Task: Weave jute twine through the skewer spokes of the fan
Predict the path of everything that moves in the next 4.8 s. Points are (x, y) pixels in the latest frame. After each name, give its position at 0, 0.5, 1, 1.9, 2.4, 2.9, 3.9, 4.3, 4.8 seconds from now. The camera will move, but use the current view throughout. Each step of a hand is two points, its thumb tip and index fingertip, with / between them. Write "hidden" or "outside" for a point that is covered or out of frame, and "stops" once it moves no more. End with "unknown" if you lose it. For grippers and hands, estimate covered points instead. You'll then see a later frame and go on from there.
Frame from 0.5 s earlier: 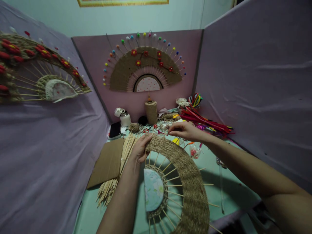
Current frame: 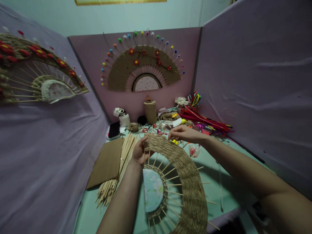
jute twine strand: (168, 136) (171, 134) (171, 137) (177, 141) (186, 141) (188, 138) (185, 125) (186, 122) (185, 119)
left hand: (148, 136)/(154, 135) (150, 136)/(157, 130) (147, 137)/(155, 128) (148, 141)/(158, 133) (148, 141)/(156, 134) (147, 142)/(156, 134) (149, 141)/(158, 130) (152, 140)/(156, 129) (150, 136)/(152, 127)
right hand: (170, 133)/(169, 139) (173, 130)/(171, 136) (178, 127)/(171, 140) (183, 136)/(177, 143) (191, 145)/(186, 143) (191, 140)/(188, 139) (188, 124)/(187, 126) (189, 119)/(189, 123) (188, 115)/(188, 120)

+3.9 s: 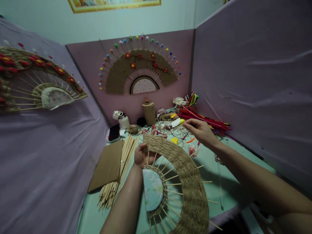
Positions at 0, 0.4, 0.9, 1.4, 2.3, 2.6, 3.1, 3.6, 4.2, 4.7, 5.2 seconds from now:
jute twine strand: (181, 125) (182, 122) (181, 120) (175, 115) (153, 118) (166, 120) (173, 129) (171, 133) (169, 137) (172, 137) (177, 140)
left hand: (148, 143)/(156, 131) (150, 141)/(155, 130) (149, 138)/(150, 128) (147, 135)/(151, 128) (149, 136)/(153, 130) (148, 136)/(152, 129) (148, 136)/(151, 129) (148, 136)/(152, 134) (148, 138)/(150, 134) (142, 139)/(144, 135) (141, 140)/(143, 136)
right hand: (184, 125)/(183, 127) (185, 119)/(185, 123) (184, 115)/(184, 121) (175, 108)/(177, 114) (162, 104)/(161, 106) (170, 105)/(170, 110) (173, 121)/(175, 125) (170, 128)/(173, 132) (171, 129)/(173, 135) (177, 137)/(177, 141) (178, 139)/(179, 143)

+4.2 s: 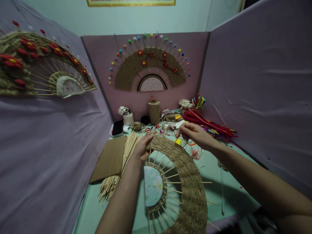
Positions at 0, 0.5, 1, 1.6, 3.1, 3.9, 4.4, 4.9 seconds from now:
woven jute fan with bare skewer spokes: (184, 183) (182, 182) (183, 184) (181, 185) (178, 187) (177, 182) (172, 174) (168, 169)
jute twine strand: (176, 136) (179, 137) (184, 141) (180, 148) (189, 161) (194, 162) (195, 159) (192, 161)
left hand: (154, 135)/(156, 132) (148, 136)/(151, 132) (147, 136)/(149, 133) (138, 134)/(155, 131) (142, 139)/(154, 138) (151, 169)/(151, 157) (146, 165)/(144, 155) (141, 162)/(140, 152)
right hand: (180, 128)/(180, 135) (184, 137)/(184, 141) (185, 139)/(184, 143) (180, 153)/(181, 156) (195, 163)/(188, 162) (198, 164)/(190, 160) (200, 165)/(196, 161) (201, 165)/(194, 162)

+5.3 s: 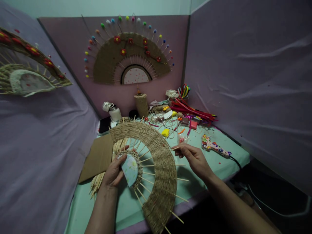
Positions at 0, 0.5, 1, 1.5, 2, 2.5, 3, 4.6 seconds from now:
woven jute fan with bare skewer spokes: (155, 157) (152, 151) (151, 149) (146, 140) (143, 132) (140, 126) (139, 126) (126, 134)
jute twine strand: (174, 149) (174, 149) (172, 148) (171, 142) (172, 139) (174, 140) (172, 143) (167, 116)
left hand: (127, 155)/(127, 146) (126, 152)/(124, 145) (124, 151)/(122, 144) (121, 146)/(121, 139) unknown
right hand: (181, 147)/(172, 149) (179, 149)/(176, 151) (178, 152)/(174, 149) (180, 143)/(172, 143) (178, 140)/(173, 140) (178, 144)/(174, 141) (180, 141)/(174, 142) (171, 117)/(166, 111)

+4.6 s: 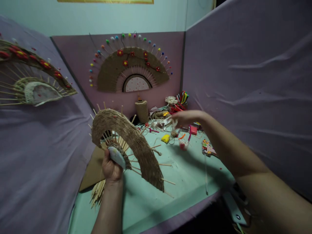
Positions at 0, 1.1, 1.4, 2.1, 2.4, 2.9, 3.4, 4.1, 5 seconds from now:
woven jute fan with bare skewer spokes: (128, 140) (132, 130) (130, 129) (126, 130) (125, 129) (125, 129) (123, 129) (133, 121) (122, 124)
jute twine strand: (167, 122) (166, 139) (165, 141) (164, 143) (165, 144) (167, 154) (162, 152) (168, 154) (164, 145)
left hand: (104, 151)/(108, 145) (115, 146)/(115, 143) (114, 147)/(114, 144) (112, 147)/(111, 145) (112, 148)/(111, 144) (111, 148)/(110, 145) (111, 148)/(111, 143) (146, 140)/(149, 131) (136, 142)/(133, 131)
right hand: (171, 123)/(166, 117) (171, 137)/(163, 139) (170, 139)/(162, 142) (166, 142)/(165, 147) (168, 143)/(166, 147) (172, 141)/(166, 149) (159, 147)/(163, 146) (164, 141)/(164, 146) (165, 144)/(165, 148)

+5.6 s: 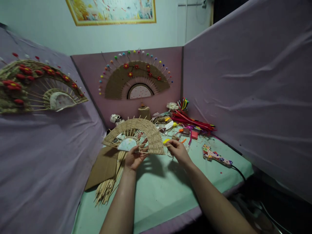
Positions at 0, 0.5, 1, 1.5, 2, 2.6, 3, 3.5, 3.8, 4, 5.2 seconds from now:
woven jute fan with bare skewer spokes: (135, 128) (139, 129) (139, 133) (143, 136) (145, 136) (146, 138) (149, 139) (151, 145) (153, 147) (154, 150) (152, 166)
jute twine strand: (167, 148) (165, 147) (161, 156) (165, 157) (164, 147) (167, 146) (167, 146) (170, 144) stops
left hand: (139, 146)/(143, 138) (140, 148)/(146, 143) (135, 152)/(142, 147) (131, 150)/(139, 143) (133, 151)/(142, 146) (131, 155)/(142, 150) (131, 156)/(143, 150) (131, 159)/(143, 154) (132, 161)/(143, 158) (133, 161)/(144, 157) (127, 166)/(140, 167)
right hand: (166, 143)/(167, 146) (165, 146)/(168, 147) (159, 156)/(164, 156) (162, 153)/(163, 153) (166, 146)/(165, 147) (168, 144)/(168, 146) (168, 144)/(168, 147) (172, 142)/(171, 142) (172, 141)/(171, 141) (170, 141)/(170, 144) (173, 141)/(173, 142)

